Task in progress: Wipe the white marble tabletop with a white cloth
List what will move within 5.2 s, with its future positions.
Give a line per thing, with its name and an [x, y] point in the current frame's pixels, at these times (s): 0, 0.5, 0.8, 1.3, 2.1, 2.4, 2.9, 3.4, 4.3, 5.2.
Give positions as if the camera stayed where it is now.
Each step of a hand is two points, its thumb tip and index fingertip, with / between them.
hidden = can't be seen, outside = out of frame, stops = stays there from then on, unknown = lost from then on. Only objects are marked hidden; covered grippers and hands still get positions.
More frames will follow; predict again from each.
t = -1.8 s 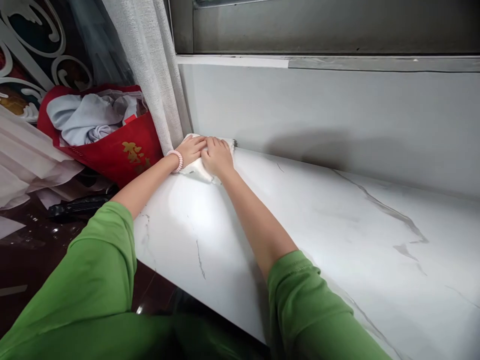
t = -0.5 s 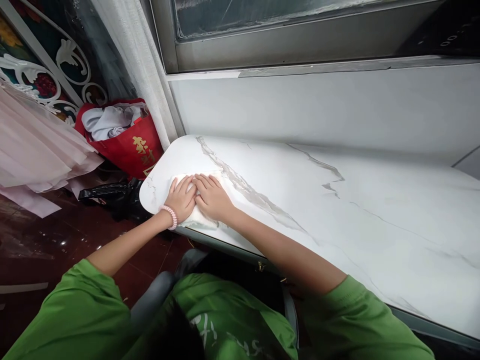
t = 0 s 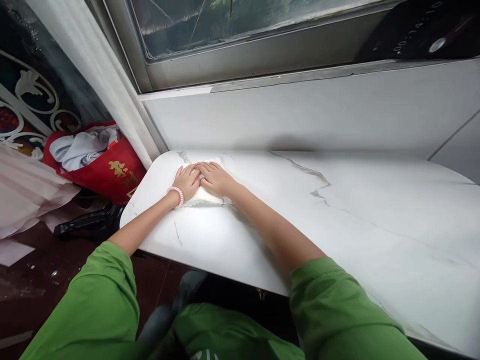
folded white cloth: [202, 186] [211, 164] [212, 169] [230, 224] [259, 182] [262, 163] [262, 166] [306, 230] [319, 193] [324, 183]
left hand: [197, 178]/[202, 171] [210, 157]/[216, 152] [210, 162]/[217, 157] [231, 215]/[236, 200] [259, 170]/[266, 162] [262, 154]/[269, 149] [262, 159]/[266, 153] [320, 229]/[323, 211] [328, 188]/[335, 171] [336, 181]/[334, 164]
right hand: [201, 178]/[193, 169] [213, 157]/[208, 150] [216, 163]/[210, 154] [235, 215]/[225, 196] [265, 169]/[255, 160] [268, 153]/[258, 149] [271, 159]/[262, 151] [328, 228]/[312, 207] [334, 184]/[323, 168] [340, 177]/[323, 164]

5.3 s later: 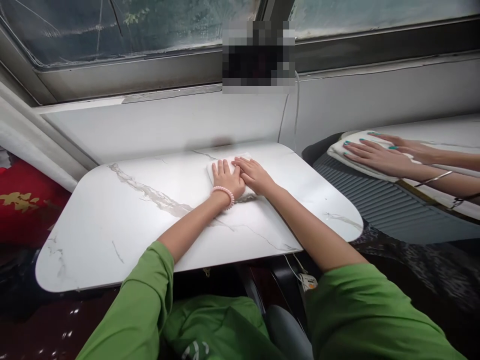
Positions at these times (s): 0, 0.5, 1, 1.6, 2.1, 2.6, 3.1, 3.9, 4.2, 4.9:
folded white cloth: [233, 179] [296, 218] [307, 198] [272, 161] [268, 154] [270, 176] [267, 220] [222, 158] [221, 157] [229, 226]
left hand: [239, 177]/[236, 164] [314, 219]/[302, 195] [320, 193]/[310, 179] [279, 156]/[275, 146] [273, 149]/[270, 139] [279, 176]/[278, 161] [282, 222]/[278, 200] [227, 152]/[230, 144] [226, 151]/[229, 144] [231, 222]/[235, 204]
right hand: [240, 173]/[230, 165] [312, 214]/[291, 195] [314, 186]/[298, 175] [277, 151]/[267, 146] [272, 142]/[262, 140] [280, 170]/[270, 161] [278, 213]/[265, 193] [227, 149]/[223, 143] [226, 148]/[222, 143] [233, 213]/[228, 202]

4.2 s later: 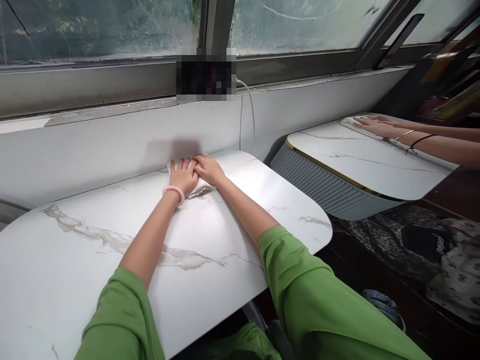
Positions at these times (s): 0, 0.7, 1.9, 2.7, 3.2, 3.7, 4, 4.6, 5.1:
folded white cloth: [192, 176] [219, 264] [173, 186] [200, 277] [177, 255] [146, 200] [145, 198] [148, 216] [146, 292]
left hand: [196, 170]/[197, 162] [221, 260]/[220, 233] [173, 177]/[176, 168] [201, 268]/[196, 237] [173, 241]/[175, 222] [143, 190]/[146, 180] [143, 188]/[146, 179] [144, 209]/[145, 195] [140, 281]/[144, 252]
right hand: [196, 166]/[190, 161] [221, 248]/[212, 234] [175, 173]/[172, 171] [197, 255]/[185, 230] [174, 232]/[165, 222] [145, 186]/[141, 181] [145, 184]/[141, 180] [148, 203]/[141, 194] [143, 275]/[139, 247]

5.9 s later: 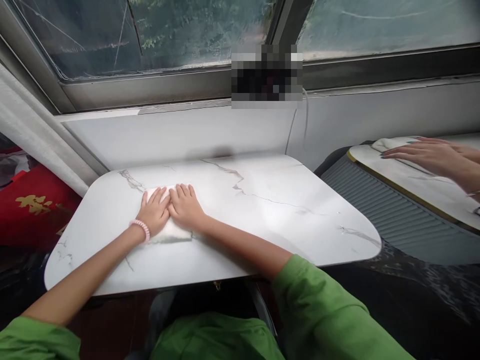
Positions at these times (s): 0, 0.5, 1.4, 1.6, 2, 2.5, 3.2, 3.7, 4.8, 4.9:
folded white cloth: [167, 215] [163, 179] [152, 223] [136, 254] [135, 213] [142, 179] [139, 193] [84, 266] [124, 185] [125, 188]
left hand: [167, 207]/[172, 195] [163, 170]/[168, 164] [150, 215]/[157, 202] [133, 247]/[142, 224] [131, 204]/[138, 193] [142, 170]/[147, 165] [138, 185]/[144, 178] [80, 263]/[86, 238] [123, 177]/[130, 172] [124, 179]/[131, 175]
right hand: [170, 203]/[170, 191] [167, 168]/[165, 165] [153, 211]/[154, 197] [136, 241]/[135, 220] [134, 200]/[132, 191] [145, 168]/[143, 165] [140, 183]/[138, 174] [81, 256]/[78, 235] [127, 176]/[125, 169] [128, 178]/[125, 171]

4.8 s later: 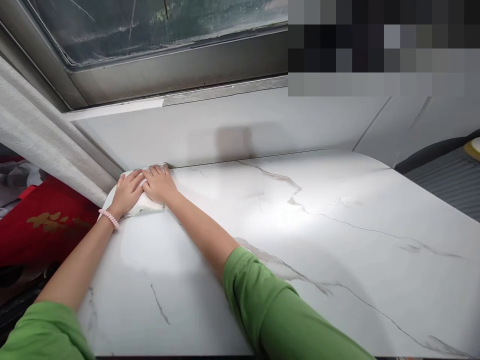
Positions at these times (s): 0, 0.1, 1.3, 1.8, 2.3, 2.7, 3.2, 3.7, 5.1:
folded white cloth: [143, 193] [144, 196] [175, 251] [186, 189] [239, 262] [309, 282] [267, 183] [319, 212] [353, 164]
left hand: [142, 184]/[148, 177] [143, 187]/[150, 180] [171, 236]/[177, 214] [188, 178]/[189, 168] [245, 249]/[238, 222] [323, 278]/[319, 241] [278, 172]/[277, 161] [335, 202]/[322, 180] [369, 153]/[361, 142]
right hand: [146, 182]/[143, 172] [147, 184]/[144, 175] [173, 233]/[169, 211] [191, 175]/[184, 160] [242, 244]/[228, 214] [323, 265]/[301, 230] [278, 169]/[267, 156] [327, 194]/[308, 180] [365, 148]/[346, 140]

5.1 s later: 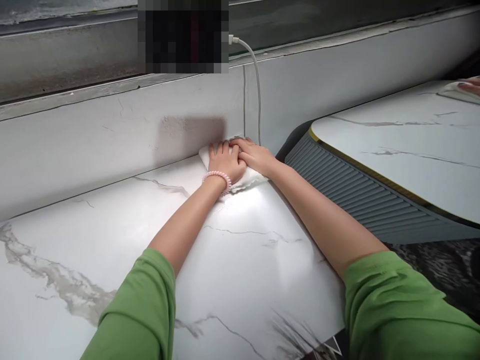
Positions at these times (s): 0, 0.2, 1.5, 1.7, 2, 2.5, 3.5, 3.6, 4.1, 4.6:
folded white cloth: [234, 168] [235, 172] [198, 190] [195, 182] [193, 189] [203, 280] [146, 207] [146, 200] [148, 207] [172, 327]
left hand: [239, 158]/[236, 147] [242, 166]/[236, 152] [201, 183]/[202, 169] [196, 174]/[198, 164] [196, 184]/[196, 170] [214, 274]/[212, 236] [148, 201]/[152, 184] [147, 192]/[151, 179] [148, 200]/[153, 185] [180, 317]/[178, 268]
right hand: [237, 153]/[225, 147] [239, 161]/[226, 155] [201, 179]/[191, 172] [198, 171]/[188, 165] [197, 179]/[186, 172] [211, 268]/[199, 238] [148, 196]/[142, 188] [147, 189]/[142, 182] [149, 196]/[143, 188] [175, 307]/[160, 274]

